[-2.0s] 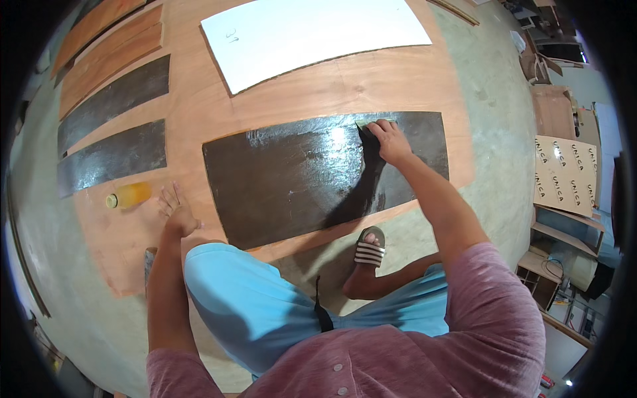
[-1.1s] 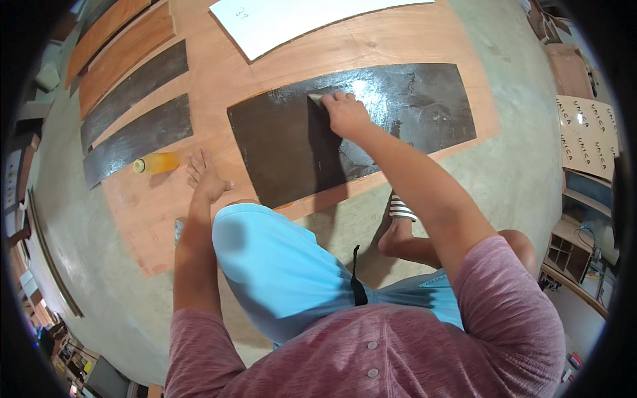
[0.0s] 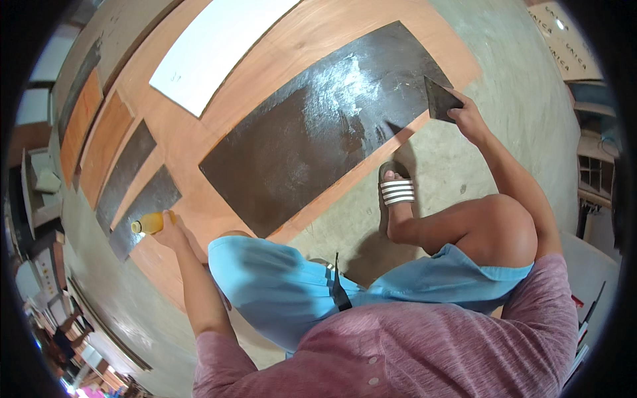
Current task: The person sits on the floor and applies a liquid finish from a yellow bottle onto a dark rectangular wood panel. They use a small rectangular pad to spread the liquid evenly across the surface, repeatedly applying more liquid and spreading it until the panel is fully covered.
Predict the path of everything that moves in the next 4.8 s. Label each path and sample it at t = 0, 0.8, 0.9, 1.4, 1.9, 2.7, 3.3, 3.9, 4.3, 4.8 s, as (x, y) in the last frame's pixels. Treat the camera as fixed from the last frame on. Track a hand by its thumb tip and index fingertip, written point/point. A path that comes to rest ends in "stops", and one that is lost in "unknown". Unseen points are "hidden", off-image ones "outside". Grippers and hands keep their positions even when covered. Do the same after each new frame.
bottle of yellow liquid: (152, 223) (380, 44) (384, 44) (409, 44) (414, 37) (419, 41) (421, 39) (425, 47) (435, 78) (417, 63)
dark flat spreader pad: (441, 100) (560, 35) (542, 14) outside outside outside outside outside outside (423, 35)
left hand: (166, 212)/(157, 214) (352, 73)/(335, 52) (358, 78)/(341, 57) (382, 79)/(364, 61) (385, 66)/(371, 52) (385, 68)/(370, 56) (387, 67)/(373, 55) (389, 74)/(377, 57) (396, 102)/(391, 83) (393, 96)/(380, 74)

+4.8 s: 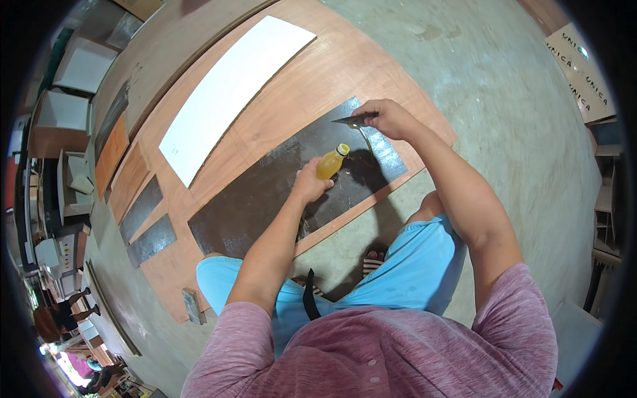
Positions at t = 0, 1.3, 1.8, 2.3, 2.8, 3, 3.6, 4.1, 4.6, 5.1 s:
bottle of yellow liquid: (331, 162) (296, 144) (299, 142) (290, 136) (297, 142) (295, 143) (232, 132) (152, 233) (180, 255) (173, 257)
dark flat spreader pad: (356, 119) (352, 118) (339, 118) (342, 126) (342, 120) (342, 125) (348, 143) (371, 145) (403, 149) (400, 153)
left hand: (331, 183)/(324, 160) (302, 165)/(296, 141) (305, 163)/(298, 135) (302, 156)/(291, 132) (296, 161)/(289, 135) (294, 161)/(286, 136) (253, 147)/(239, 134) (169, 225)/(158, 226) (194, 247)/(187, 254) (208, 254)/(205, 253)
right hand: (368, 123)/(354, 116) (365, 122)/(350, 116) (350, 123)/(337, 116) (356, 128)/(341, 122) (360, 120)/(343, 115) (360, 125)/(344, 122) (363, 136)/(351, 137) (381, 142)/(369, 136) (407, 146)/(395, 136) (403, 153)/(403, 144)

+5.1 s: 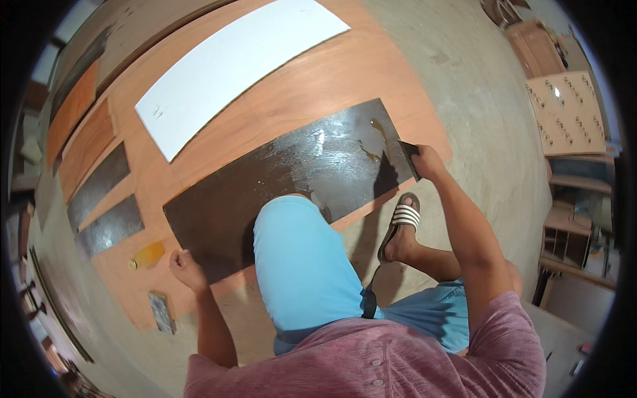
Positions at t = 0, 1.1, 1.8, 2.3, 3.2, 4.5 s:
dark flat spreader pad: (410, 158) (380, 139) (353, 142) (369, 126) (370, 125) (364, 113)
left hand: (183, 249)/(178, 248) (273, 126)/(273, 95) (263, 126)/(272, 97) (260, 131)/(267, 99) stops
right hand: (415, 159)/(412, 150) (385, 148)/(385, 145) (360, 153)/(362, 151) (367, 137)/(372, 134) (366, 136)/(372, 131) (359, 124)/(364, 120)

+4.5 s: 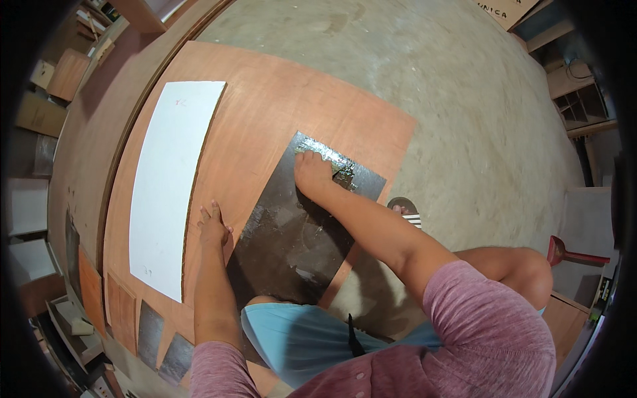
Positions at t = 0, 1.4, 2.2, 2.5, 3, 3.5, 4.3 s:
dark flat spreader pad: (300, 152) (292, 142) (288, 143) (288, 153) (289, 220) (308, 202) (291, 210)
right hand: (301, 167)/(305, 158) (295, 153)/(299, 146) (294, 150)/(297, 142) (296, 161)/(298, 155) (285, 236)/(284, 226) (323, 217)/(319, 206) (306, 216)/(297, 210)

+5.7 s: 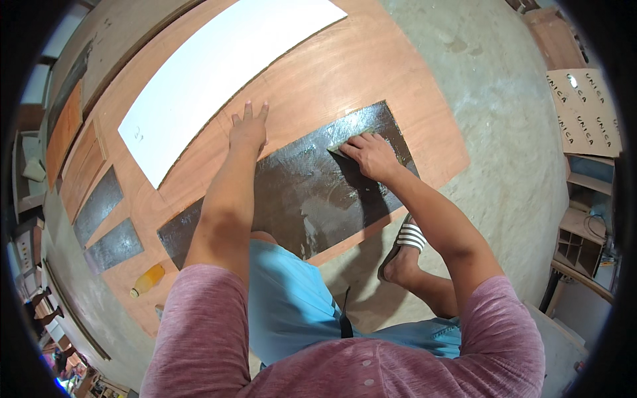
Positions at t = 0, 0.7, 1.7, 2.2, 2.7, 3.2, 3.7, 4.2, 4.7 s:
dark flat spreader pad: (342, 149) (356, 108) (338, 161) (336, 198) (408, 144) (397, 151) (372, 157) (313, 170) (397, 120)
right hand: (358, 155)/(345, 147) (372, 109)/(358, 106) (339, 177)/(333, 167) (352, 205)/(339, 197) (415, 161)/(414, 157) (400, 160)/(400, 153) (378, 169)/(378, 163) (316, 181)/(320, 168) (413, 113)/(408, 85)

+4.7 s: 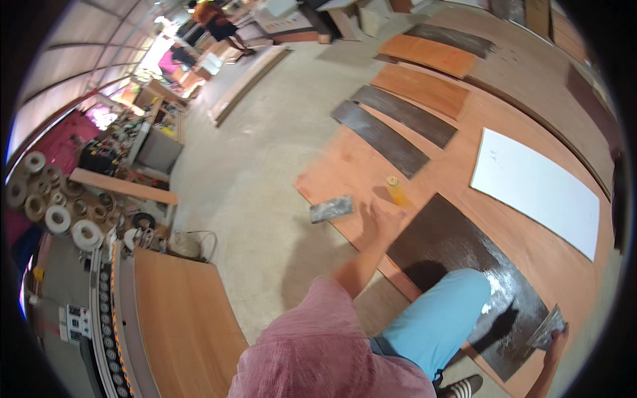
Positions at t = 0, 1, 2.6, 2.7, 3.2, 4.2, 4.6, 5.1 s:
bottle of yellow liquid: (398, 194) (523, 310) (537, 303) (538, 303) (539, 301) (526, 296) (509, 341) (505, 357)
dark flat spreader pad: (546, 329) hidden (497, 355) (498, 354) (489, 334) (478, 338) hidden hidden
left hand: (404, 210)/(374, 199) (512, 309)/(530, 299) (526, 313)/(534, 299) (527, 313)/(535, 299) (527, 310)/(537, 291) (513, 302)/(524, 287) (497, 338)/(509, 327) (497, 353)/(506, 344)

